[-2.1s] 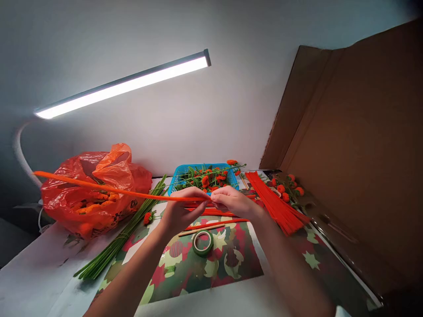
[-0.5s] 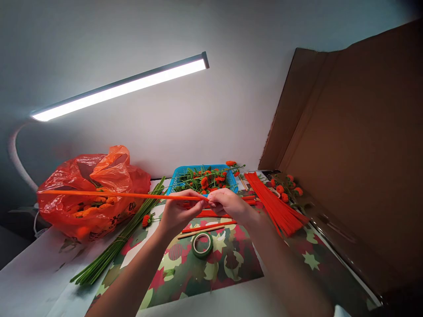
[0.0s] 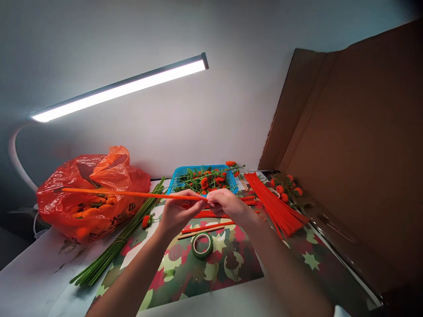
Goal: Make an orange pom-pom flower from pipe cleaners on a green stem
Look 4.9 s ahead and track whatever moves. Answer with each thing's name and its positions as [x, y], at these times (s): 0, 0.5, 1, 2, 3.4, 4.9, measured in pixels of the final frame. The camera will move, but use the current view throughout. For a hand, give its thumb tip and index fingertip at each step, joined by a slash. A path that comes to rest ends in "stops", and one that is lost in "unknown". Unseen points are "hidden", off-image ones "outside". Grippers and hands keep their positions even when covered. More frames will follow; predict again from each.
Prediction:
orange pipe cleaner: [137, 194] [136, 195] [135, 194] [138, 208] [165, 201] [138, 211]
left hand: [205, 201]/[205, 202] [206, 200]/[203, 202] [205, 199]/[204, 201] [207, 199]/[203, 197] [205, 198]/[203, 205] [207, 214]/[210, 215]
right hand: [208, 200]/[215, 205] [208, 200]/[215, 205] [206, 197]/[214, 205] [207, 195]/[214, 206] [209, 197]/[212, 208] [216, 209]/[226, 214]

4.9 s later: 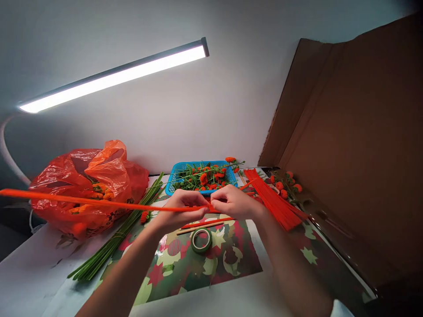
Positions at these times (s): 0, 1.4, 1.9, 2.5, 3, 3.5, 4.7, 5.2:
orange pipe cleaner: [135, 207] [197, 248] [197, 248] [193, 243] [188, 230] [211, 183] [211, 183] [222, 170]
left hand: [206, 210]/[209, 211] [217, 211]/[219, 222] [216, 212]/[217, 222] [215, 207]/[212, 211] [220, 213]/[217, 211] [187, 179]/[179, 193] [206, 186]/[203, 200] [204, 188]/[205, 201]
right hand: [215, 205]/[225, 210] [216, 202]/[219, 211] [216, 202]/[219, 211] [213, 198]/[217, 205] [214, 189]/[215, 195] [236, 177]/[239, 186] [220, 179]/[217, 177] [207, 187]/[203, 189]

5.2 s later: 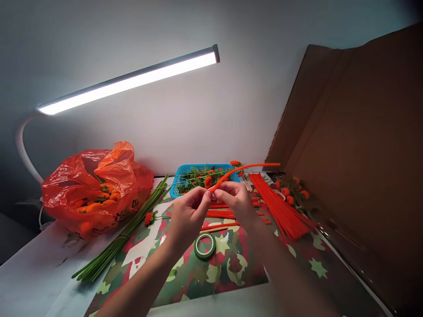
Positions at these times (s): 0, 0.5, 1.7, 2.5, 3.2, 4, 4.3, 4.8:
orange pipe cleaner: [229, 174] [230, 175] [242, 177] [251, 202] [259, 202] [262, 207] [264, 207] [274, 202]
wooden stick: [211, 230] [211, 230] [211, 230] [208, 232] [209, 184] [210, 175] [212, 175] [238, 225]
left hand: [210, 192]/[211, 205] [211, 195]/[211, 205] [202, 198]/[194, 210] [193, 233]/[193, 234] [197, 193]/[195, 198] [202, 190]/[199, 194] [201, 192]/[196, 197] [215, 220]/[204, 225]
right hand: [213, 191]/[210, 193] [214, 192]/[213, 192] [260, 168]/[261, 173] [213, 195]/[217, 206] [210, 200]/[204, 183] [204, 196]/[200, 201] [205, 200]/[205, 205] [218, 218]/[219, 219]

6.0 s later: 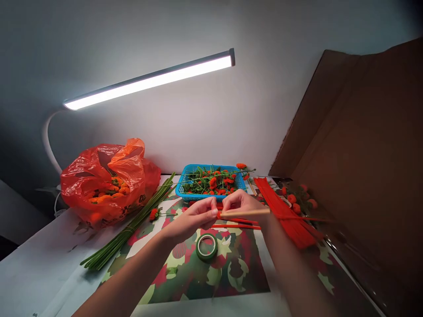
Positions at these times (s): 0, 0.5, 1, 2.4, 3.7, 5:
orange pipe cleaner: [281, 218] [261, 211] [264, 219] [266, 215] [213, 201] [207, 202]
wooden stick: [241, 213] [229, 195] [219, 180] [229, 192] hidden hidden
left hand: [220, 210]/[211, 216] [211, 202]/[205, 208] [207, 189]/[200, 200] [211, 196]/[204, 204] [208, 202]/[205, 208] [205, 200]/[198, 208]
right hand: [222, 217]/[224, 218] [213, 199]/[215, 204] [211, 197]/[210, 200] [214, 204]/[216, 209] [217, 197]/[219, 203] [213, 198]/[212, 202]

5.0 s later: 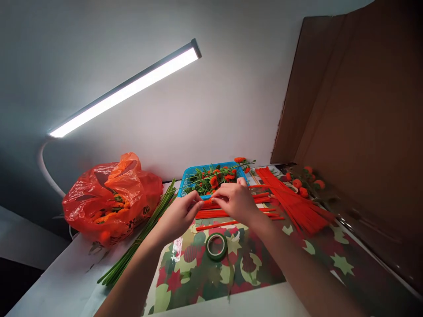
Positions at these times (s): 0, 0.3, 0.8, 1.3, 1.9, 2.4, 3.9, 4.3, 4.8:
orange pipe cleaner: [208, 203] [202, 186] [207, 201] [208, 203] [208, 190] [210, 218] [212, 201] [213, 202] [212, 196]
wooden stick: hidden [211, 178] [224, 192] [222, 186] [221, 180] [225, 222] hidden hidden hidden
left hand: [205, 202]/[199, 210] [197, 189]/[195, 196] [201, 196]/[195, 206] [203, 201]/[197, 211] [201, 192]/[199, 202] [207, 214]/[198, 223] [204, 211]/[203, 213] [207, 207]/[203, 215] [208, 199]/[205, 208]
right hand: [213, 198]/[213, 202] [210, 194]/[207, 196] [212, 201]/[214, 204] [215, 197]/[218, 203] [214, 192]/[215, 194] [218, 215]/[218, 221] [218, 192]/[216, 196] [218, 192]/[217, 197] [217, 187]/[217, 192]

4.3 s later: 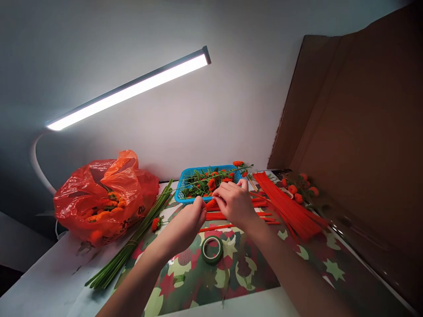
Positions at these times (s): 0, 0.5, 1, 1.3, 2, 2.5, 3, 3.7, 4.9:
orange pipe cleaner: [211, 204] [210, 198] [209, 192] [213, 198] [211, 212] [209, 193] [216, 218] [207, 196] [212, 206]
wooden stick: hidden hidden [219, 179] [224, 188] [218, 186] [215, 185] [229, 217] [216, 190] hidden
left hand: [205, 209]/[201, 217] [206, 201]/[203, 210] [205, 196]/[200, 207] [207, 200]/[202, 210] [206, 212]/[200, 219] [205, 196]/[198, 204] [213, 219]/[201, 223] [201, 201]/[197, 209] [205, 208]/[198, 216]
right hand: [216, 195]/[215, 199] [216, 189]/[216, 194] [218, 187]/[218, 193] [219, 198]/[218, 200] [216, 205]/[218, 210] [215, 193]/[218, 197] [223, 217]/[225, 217] [216, 197]/[214, 201] [219, 197]/[220, 203]

